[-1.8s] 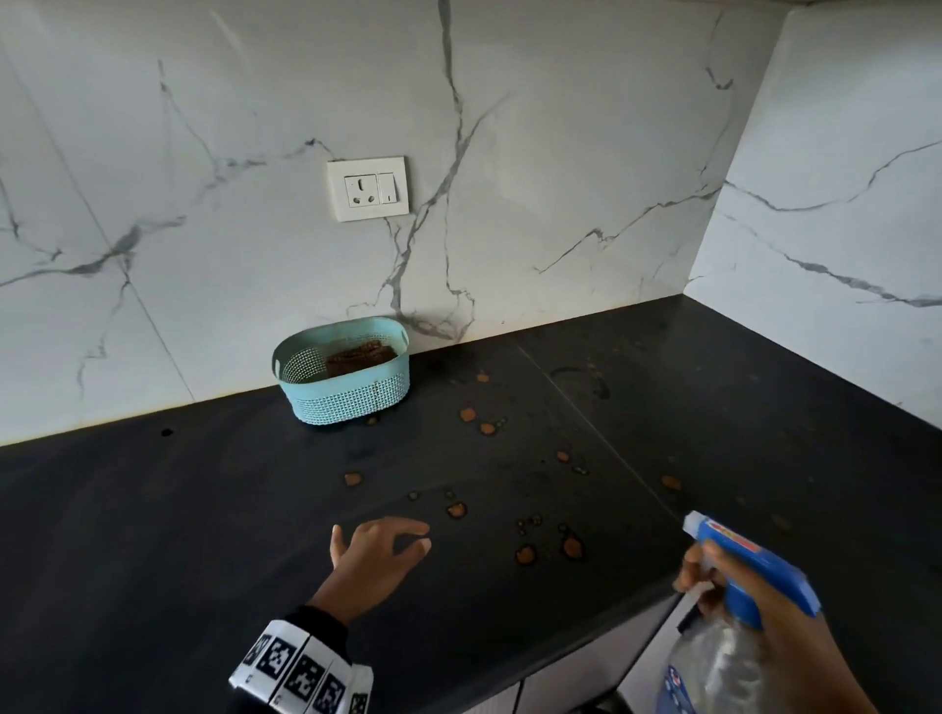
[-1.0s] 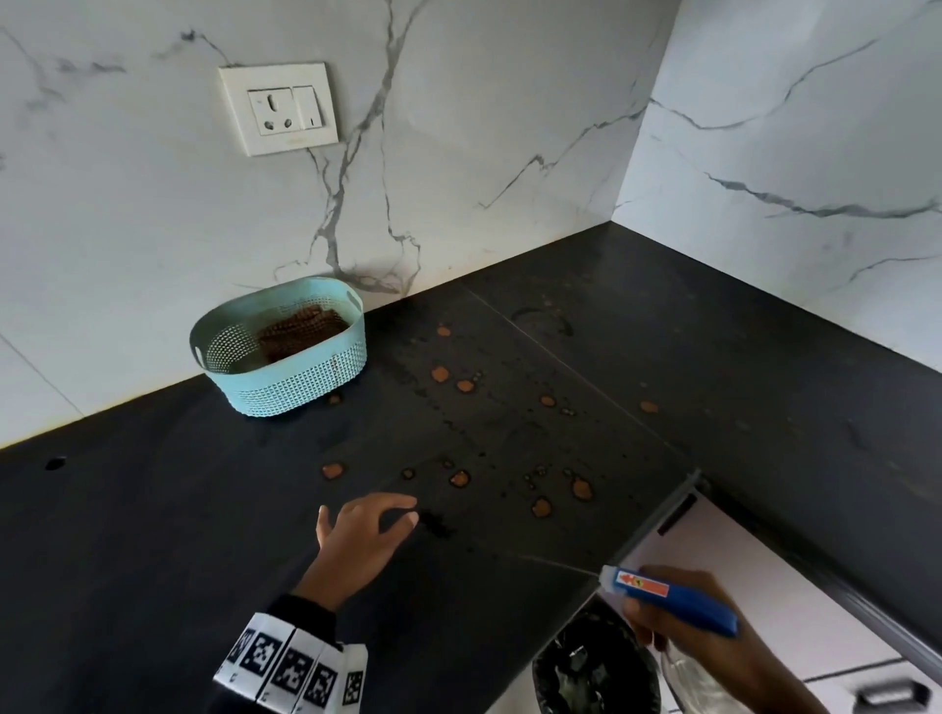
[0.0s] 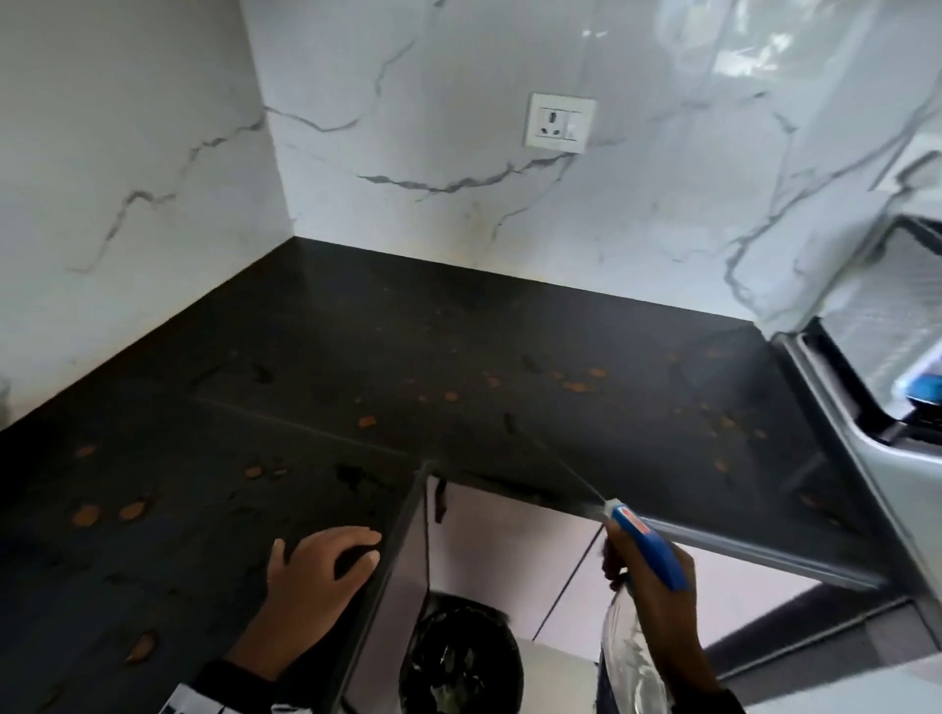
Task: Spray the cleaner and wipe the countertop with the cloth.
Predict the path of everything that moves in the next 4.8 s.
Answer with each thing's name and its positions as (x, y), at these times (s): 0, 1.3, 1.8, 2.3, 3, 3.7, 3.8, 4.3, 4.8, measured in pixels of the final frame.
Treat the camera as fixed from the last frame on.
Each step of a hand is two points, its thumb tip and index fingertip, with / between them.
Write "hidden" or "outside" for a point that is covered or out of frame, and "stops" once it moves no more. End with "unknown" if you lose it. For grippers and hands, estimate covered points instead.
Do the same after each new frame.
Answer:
clear spray bottle with blue trigger head: (636, 626) (903, 629) (865, 493) (777, 432) (696, 386) (611, 373) (601, 373) (495, 368) (434, 358)
left hand: (375, 551)/(384, 537) (571, 468)/(575, 464) (546, 423)/(551, 419) (527, 399)/(533, 389) (535, 365)/(536, 362) unknown
right hand: (614, 532)/(610, 554) (919, 535)/(896, 556) (936, 392)/(905, 409) (867, 343)/(845, 356) (737, 311)/(726, 321) (622, 303)/(612, 319) (608, 306)/(595, 324) (490, 299)/(485, 318) (418, 285)/(415, 305)

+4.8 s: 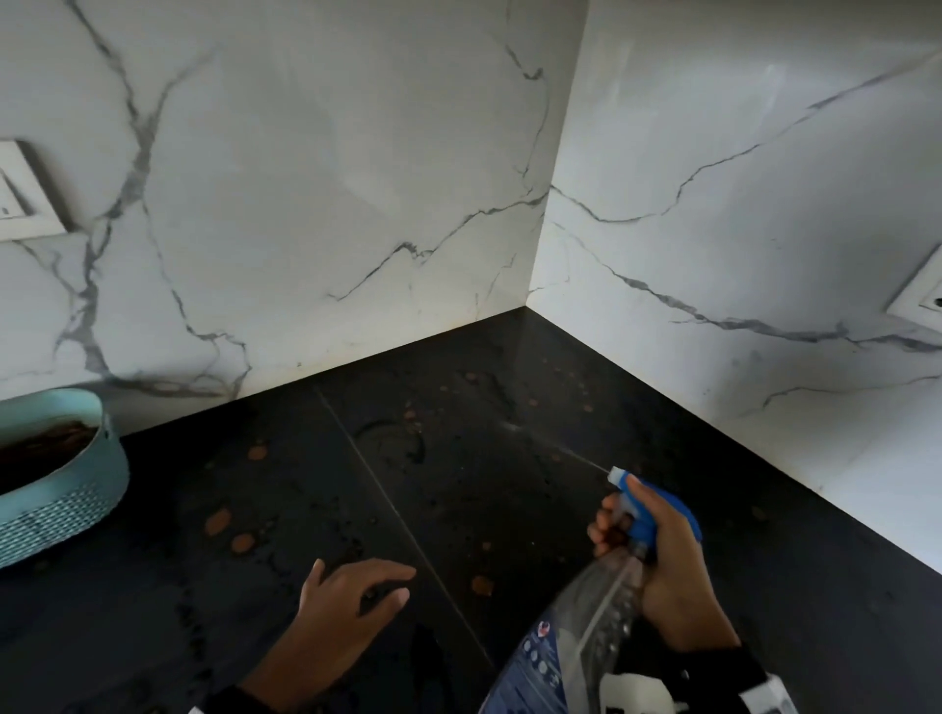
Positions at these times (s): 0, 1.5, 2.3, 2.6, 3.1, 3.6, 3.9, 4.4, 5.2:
clear spray bottle with blue trigger head: (596, 601) (471, 437) (611, 396) (657, 399) (755, 465) outside outside outside outside
right hand: (622, 478)/(605, 502) (405, 411)/(420, 421) (561, 345)/(564, 345) (617, 333)/(620, 345) (713, 384)/(718, 403) (840, 559)/(830, 551) outside outside outside

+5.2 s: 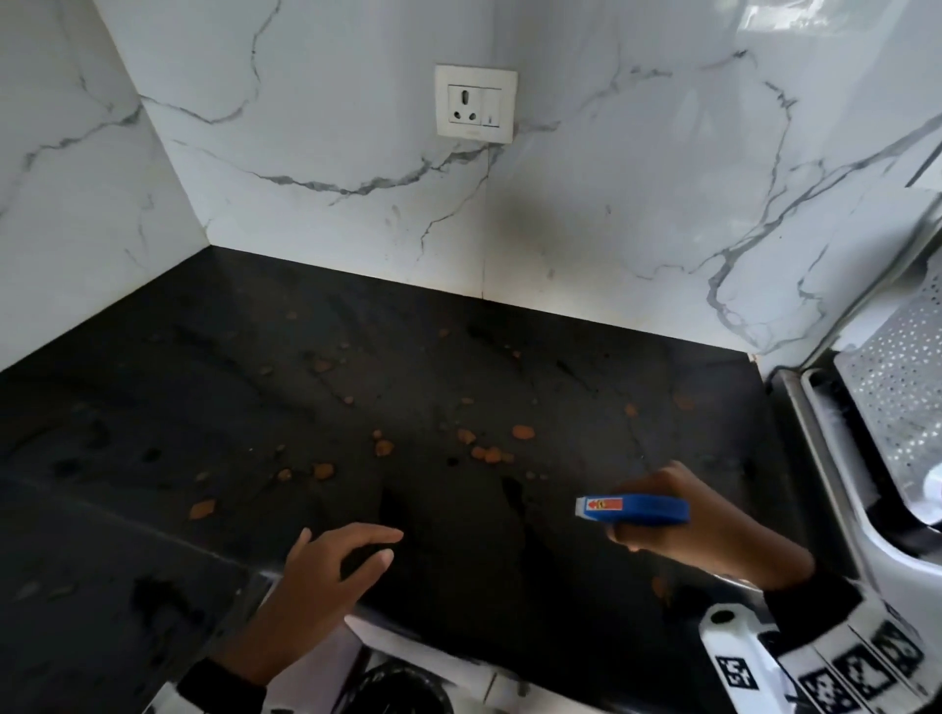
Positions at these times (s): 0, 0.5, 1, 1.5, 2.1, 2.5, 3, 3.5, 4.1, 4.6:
clear spray bottle with blue trigger head: (677, 537) (355, 596) outside outside hidden hidden outside outside stops
left hand: (401, 560)/(416, 515) outside outside outside unknown
right hand: (602, 535)/(615, 540) (285, 567)/(283, 569) outside unknown

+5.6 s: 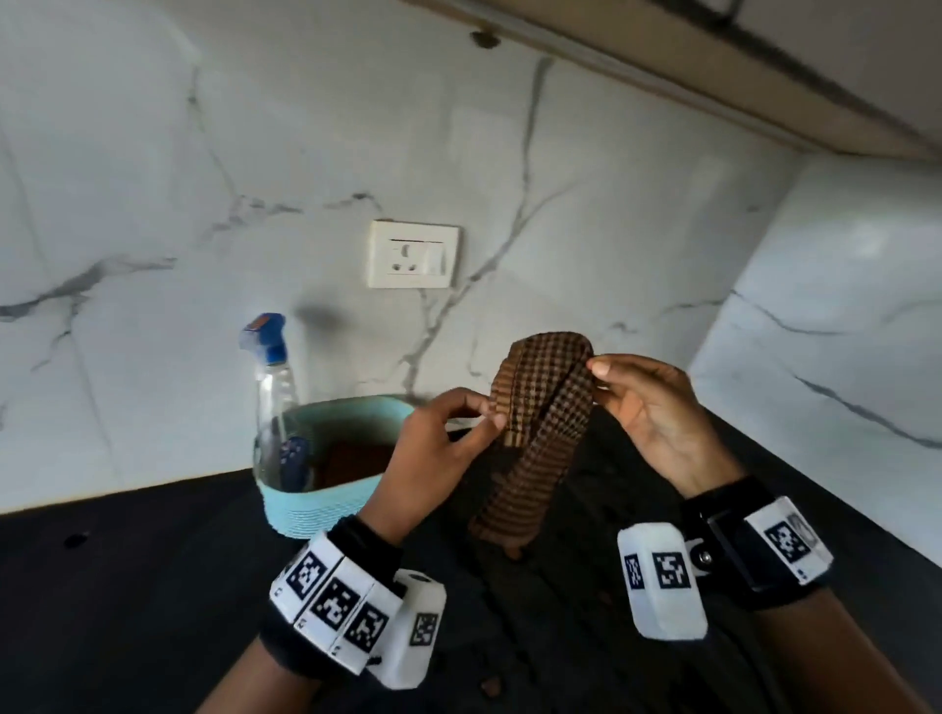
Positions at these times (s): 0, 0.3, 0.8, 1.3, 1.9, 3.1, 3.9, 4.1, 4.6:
brown checkered cloth: (536, 427) (791, 563) outside outside hidden outside outside outside outside
left hand: (500, 419)/(495, 420) (701, 434)/(704, 442) outside outside outside outside outside outside outside
right hand: (600, 372)/(591, 364) (773, 489)/(770, 480) outside outside unknown

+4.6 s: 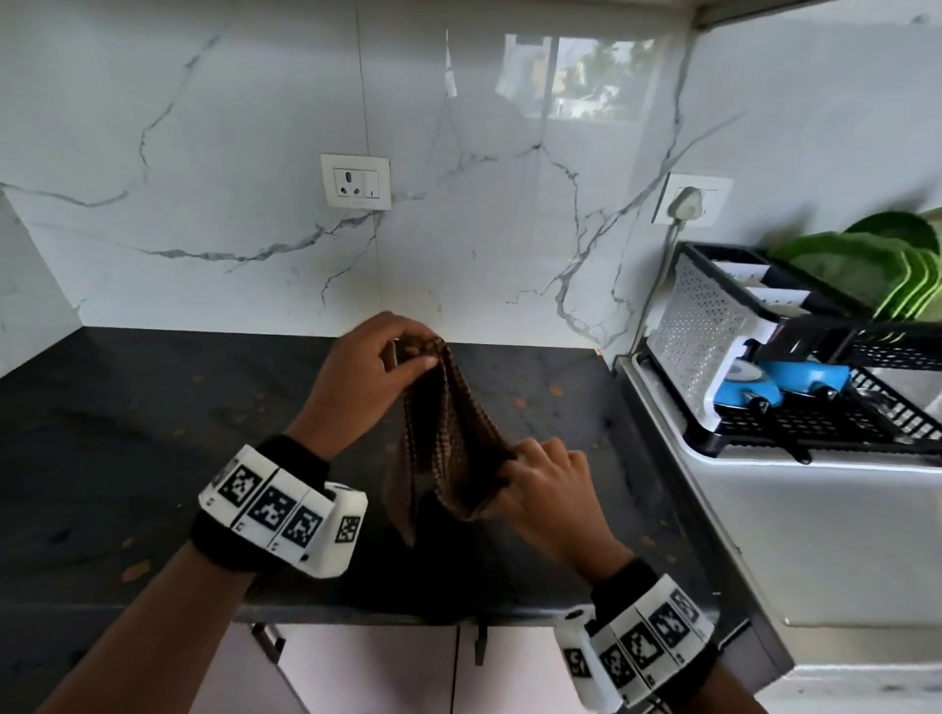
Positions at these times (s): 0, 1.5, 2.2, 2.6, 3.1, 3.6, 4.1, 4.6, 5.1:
brown checkered cloth: (449, 439) (534, 402) (502, 507) (491, 501) (449, 485) (534, 546) (557, 535) (638, 552) (453, 512)
left hand: (436, 364)/(437, 344) (446, 367)/(445, 353) (429, 460)/(432, 446) (389, 531)/(402, 518) (336, 557)/(347, 537) (371, 517)/(368, 510) (361, 511)/(355, 504) (356, 511)/(356, 507) (346, 512)/(352, 496)
right hand: (494, 493)/(507, 501) (660, 406)/(654, 398) (586, 525)/(591, 529) (560, 505)/(570, 498) (452, 522)/(435, 517) (487, 572)/(514, 546) (501, 543)/(535, 508) (587, 557)/(626, 525) (413, 542)/(433, 489)

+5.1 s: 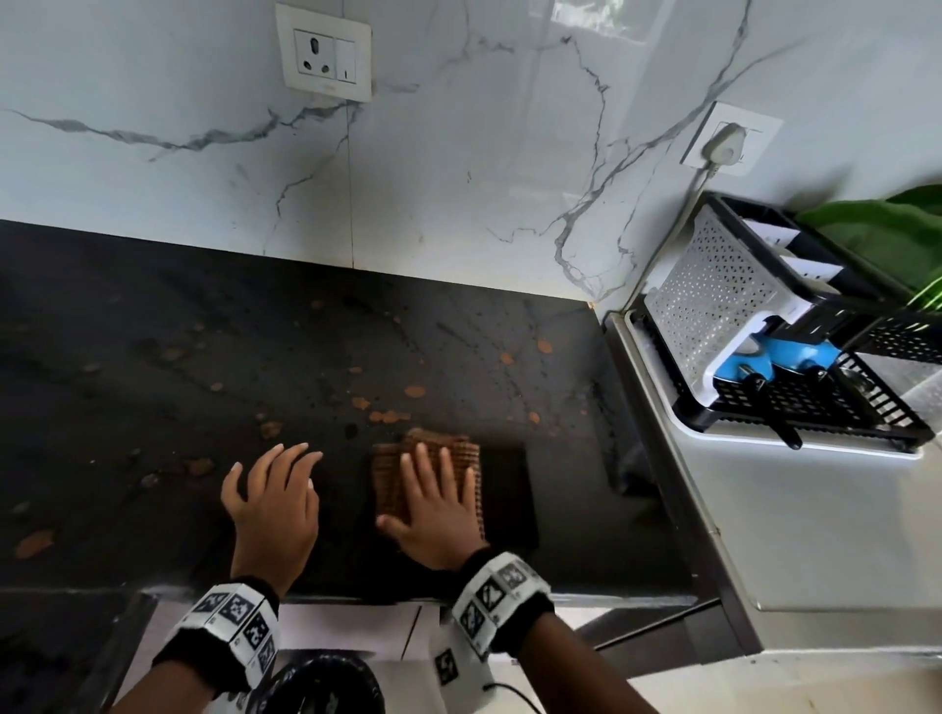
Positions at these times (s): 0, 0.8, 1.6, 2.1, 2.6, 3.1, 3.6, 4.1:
brown checkered cloth: (428, 483) (546, 426) (612, 468) (499, 376) (564, 408) (579, 329) (559, 308) (467, 298)
left hand: (305, 484)/(312, 461) (307, 484)/(316, 463) (317, 488)/(323, 475) (316, 483)/(313, 472) (319, 465)/(309, 466) (309, 473)/(299, 473) (319, 457)/(310, 466) (316, 459)/(310, 464)
right hand: (382, 516)/(407, 455) (494, 426)/(530, 401) (578, 478)/(597, 439) (461, 388)/(479, 359) (549, 429)/(541, 387) (548, 340)/(559, 319) (524, 313)/(542, 300) (427, 311)/(446, 291)

